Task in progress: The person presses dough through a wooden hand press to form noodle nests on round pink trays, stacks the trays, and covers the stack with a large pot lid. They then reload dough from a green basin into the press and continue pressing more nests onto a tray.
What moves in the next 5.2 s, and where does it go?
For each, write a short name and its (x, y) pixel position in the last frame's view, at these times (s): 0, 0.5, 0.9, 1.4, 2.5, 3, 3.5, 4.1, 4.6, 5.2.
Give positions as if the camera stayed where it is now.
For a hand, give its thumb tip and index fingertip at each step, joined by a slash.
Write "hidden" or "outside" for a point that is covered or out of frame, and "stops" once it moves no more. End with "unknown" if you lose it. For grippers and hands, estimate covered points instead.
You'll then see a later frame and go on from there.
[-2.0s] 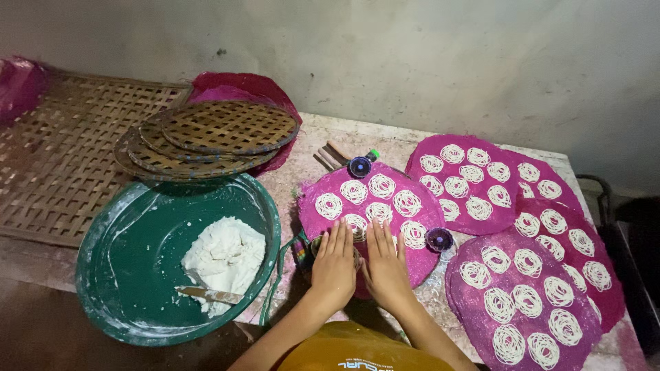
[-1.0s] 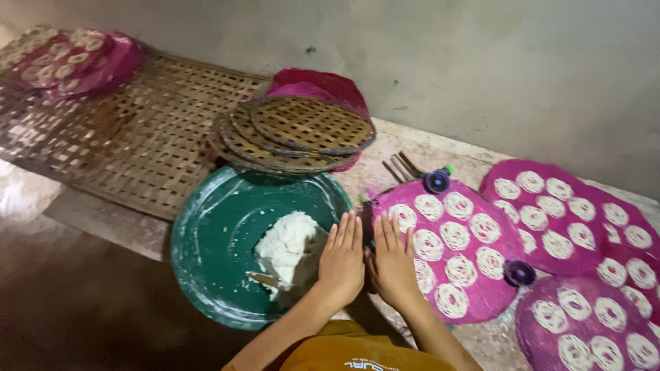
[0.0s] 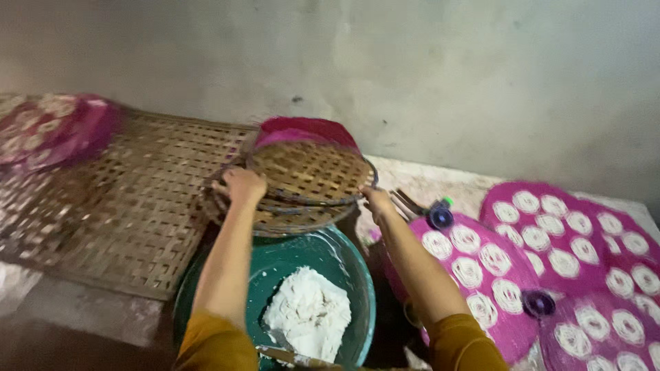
round woven bamboo tray: (309, 172) (486, 241) (478, 277) (457, 286) (413, 274) (413, 274) hidden hidden hidden hidden
light purple mesh sheet with noodle nests: (600, 335) (600, 335) (600, 335) (600, 335) outside (639, 322) (484, 275) (466, 263) stops
small yellow plastic cup: hidden hidden (402, 337) (402, 337) (402, 337) (402, 337) (402, 337) (388, 333) (377, 329) (390, 347)
small blue plastic cup: hidden hidden (400, 317) hidden hidden hidden hidden hidden (382, 317) (407, 339)
small dark red plastic cup: hidden hidden hidden hidden hidden hidden hidden hidden (382, 306) (420, 316)
left hand: (266, 174)/(240, 168) (397, 231)/(393, 203) (404, 258)/(395, 237) (456, 277)/(452, 256) outside/(625, 367) (496, 256)/(493, 253) (405, 281)/(399, 271) (406, 330)/(376, 289) (398, 331)/(371, 312) (412, 351)/(393, 322)
right hand: (353, 175)/(352, 177) (576, 291)/(588, 266) (554, 330)/(569, 310) (579, 367)/(598, 346) outside outside (531, 272)/(532, 280) (535, 304)/(531, 297) (466, 334)/(458, 328) (429, 365)/(413, 327)

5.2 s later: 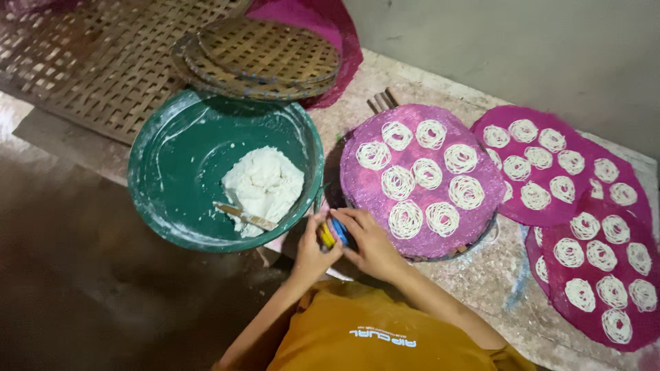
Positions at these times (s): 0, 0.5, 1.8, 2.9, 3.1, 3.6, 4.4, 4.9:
round woven bamboo tray: (268, 50) (268, 50) (268, 50) (268, 50) (268, 50) (282, 47) (434, 5) (444, 141)
round woven bamboo tray: (255, 70) (255, 70) (255, 70) (255, 70) (255, 70) (258, 64) (358, 92) (331, 66)
small yellow plastic cup: (326, 237) (362, 231) (377, 217) (372, 209) stops
small blue plastic cup: (338, 231) (379, 227) (465, 109) (500, 192) stops
small dark red plastic cup: (358, 215) (387, 228) (466, 107) (453, 112) (453, 112) (453, 112) hidden hidden
left hand: (338, 241)/(327, 212) (362, 235)/(365, 214) (381, 235)/(378, 207) (238, 111)/(220, 86) (202, 46)/(182, 42) (230, 33)/(188, 20) (384, 96)/(348, 49) (326, 91)/(326, 95)
right hand: (341, 250)/(334, 214) (370, 255)/(366, 215) (443, 123)/(467, 100) (437, 136)/(449, 120) (330, 72)/(336, 73) (305, 44)/(312, 62) (612, 107)/(567, 89) (535, 215)/(547, 194)

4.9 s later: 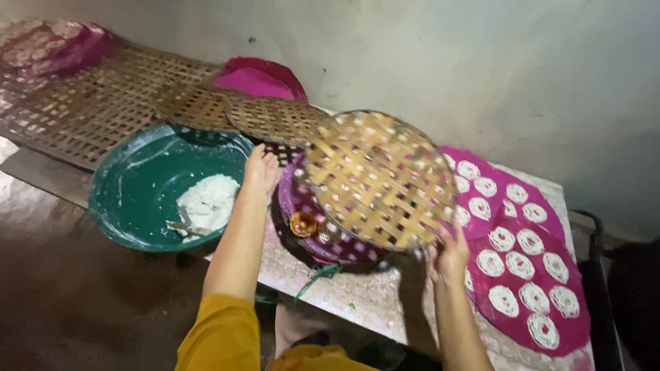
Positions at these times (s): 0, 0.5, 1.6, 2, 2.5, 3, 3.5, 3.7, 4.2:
round woven bamboo tray: (379, 180) (387, 203) (343, 210) (333, 206) (333, 206) (333, 206) (333, 206) (333, 206) hidden
round woven bamboo tray: (278, 120) (255, 101) (251, 112) stops
bright pink mesh sheet with noodle nests: (469, 191) (469, 191) (469, 191) (444, 198) (440, 204) (468, 193) (488, 129) (392, 156) (350, 189)
left hand: (263, 132)/(269, 139) (224, 88)/(213, 84) (327, 159)/(332, 144) (419, 159)/(417, 152) (410, 173)/(406, 169) (438, 152)/(431, 150) (408, 73)/(407, 72) (327, 111)/(326, 108) (283, 167)/(282, 164)
right hand: (442, 229)/(452, 214) (432, 261)/(452, 245) (457, 246)/(461, 236) (501, 225)/(502, 228) (488, 224)/(494, 227) (529, 202)/(533, 204) (584, 146)/(593, 143) (470, 149)/(472, 148) (420, 190)/(424, 189)

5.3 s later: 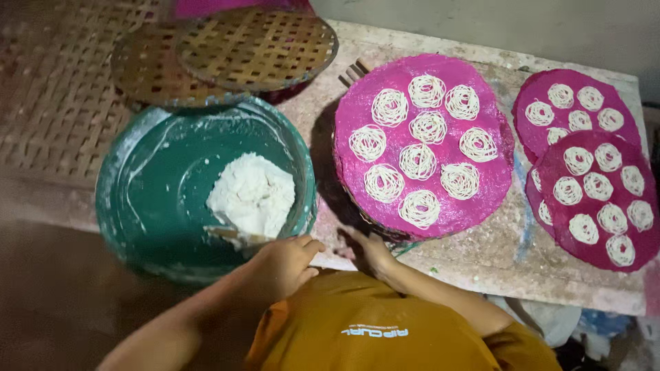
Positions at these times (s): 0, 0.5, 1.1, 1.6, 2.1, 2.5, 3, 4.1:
round woven bamboo tray: (258, 48) (258, 48) (258, 48) (258, 48) (258, 48) (258, 48) (258, 48) (253, 8)
small violet plastic cup: hidden (328, 219) (347, 227) (336, 215) (340, 217) (331, 227) (397, 251) (509, 162)
small light green plastic cup: hidden hidden (367, 225) (351, 196) (361, 197) (362, 204) stops
small orange plastic cup: hidden hidden (379, 219) (355, 189) (371, 174) (449, 66) (454, 73) (454, 73)
left hand: (313, 273)/(320, 249) (336, 232)/(325, 205) (336, 218)/(349, 208) (330, 209)/(335, 192) (335, 209)/(340, 191) (335, 222)/(327, 198) (394, 229)/(394, 184) outside
right hand: (350, 228)/(347, 232) (340, 236)/(334, 220) (366, 244)/(360, 203) (355, 208)/(348, 176) (368, 196)/(363, 163) (431, 83)/(463, 46) (404, 239)/(386, 228) (536, 173)/(538, 161)

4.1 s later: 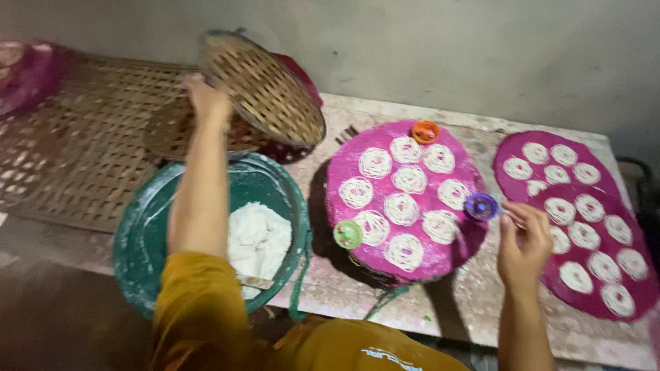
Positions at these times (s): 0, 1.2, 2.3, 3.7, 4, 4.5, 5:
round woven bamboo tray: (263, 90) (392, 203) (410, 207) (410, 207) (410, 207) hidden hidden
dark pink mesh sheet with noodle nests: (590, 250) (590, 250) (593, 265) (628, 271) (637, 222) (420, 183) (407, 190)
pale pink mesh sheet with noodle nests: hidden hidden (536, 273) (562, 268) (544, 239) (357, 232) (353, 244)
left hand: (219, 81)/(199, 82) (328, 190)/(310, 163) (521, 222)/(505, 221) (574, 208)/(557, 202) (531, 143)/(520, 146) (330, 159)/(324, 159) (332, 261)/(312, 233)
right hand: (505, 216)/(505, 206) (516, 264)/(530, 251) outside/(659, 303) outside outside (479, 163)/(476, 155) (514, 196)/(522, 186)

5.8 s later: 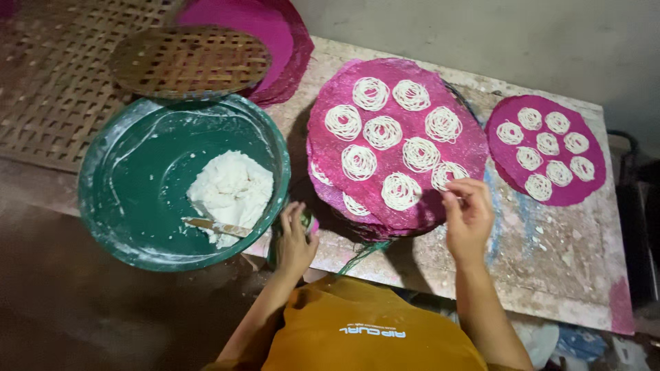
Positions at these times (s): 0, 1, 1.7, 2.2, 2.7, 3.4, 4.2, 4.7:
round woven bamboo tray: (190, 62) (190, 62) (190, 62) (190, 62) (190, 62) (190, 62) (190, 62) outside
small pink plastic cup: (312, 226) (340, 259) (318, 79) (337, 80) stops
small green plastic cup: (305, 222) (357, 256) (433, 205) stops
small maroon plastic cup: hidden hidden hidden hidden hidden (355, 244) (463, 92) (463, 92)
left hand: (312, 232)/(300, 204) (356, 278)/(351, 234) (333, 97)/(313, 63) (353, 89)/(315, 42) (326, 224)/(323, 213) (347, 266)/(347, 247) (142, 58)/(92, 73) outside
right hand: (447, 193)/(448, 188) (359, 280)/(358, 230) (436, 217)/(462, 178) (445, 228)/(447, 205) (361, 268)/(349, 247) (374, 263)/(371, 252) (483, 117)/(479, 104) (512, 109)/(512, 98)

